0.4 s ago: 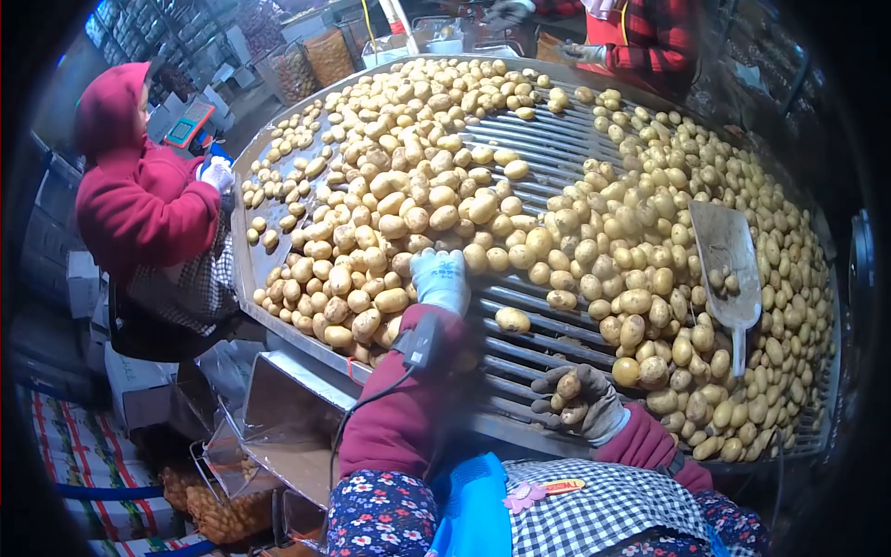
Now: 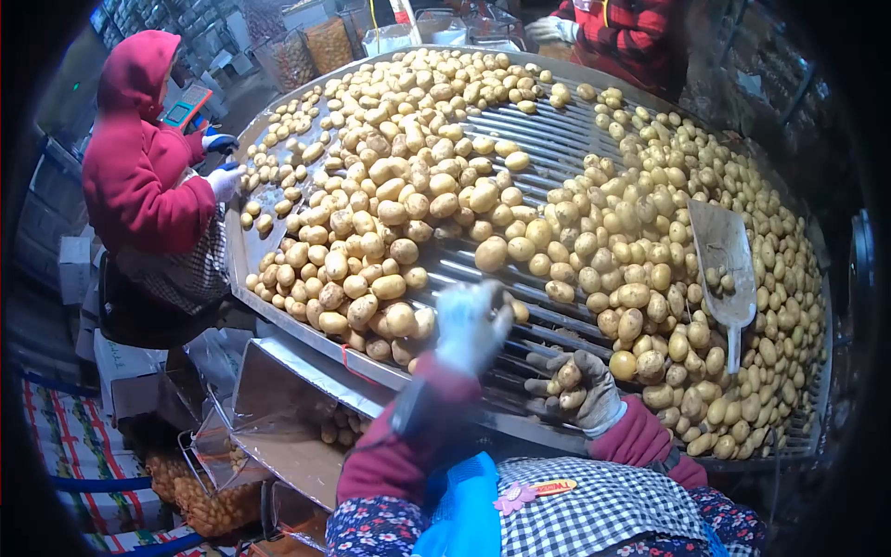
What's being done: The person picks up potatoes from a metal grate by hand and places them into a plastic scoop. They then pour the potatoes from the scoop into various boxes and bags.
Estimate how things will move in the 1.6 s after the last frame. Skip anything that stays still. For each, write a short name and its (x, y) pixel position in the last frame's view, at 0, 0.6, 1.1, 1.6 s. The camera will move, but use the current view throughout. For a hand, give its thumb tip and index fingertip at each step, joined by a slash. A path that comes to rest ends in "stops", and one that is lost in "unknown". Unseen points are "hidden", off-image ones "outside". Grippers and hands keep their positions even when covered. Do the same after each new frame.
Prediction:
handful of small potatoes: (567, 386) (560, 377) (565, 368) (567, 367)
left hand: (509, 306)/(500, 293) (432, 291)/(429, 231) (409, 216)/(421, 174) (378, 165)/(369, 136)
right hand: (587, 350)/(547, 360) (577, 354)/(543, 345) (581, 341)/(542, 345) (573, 369)/(539, 349)

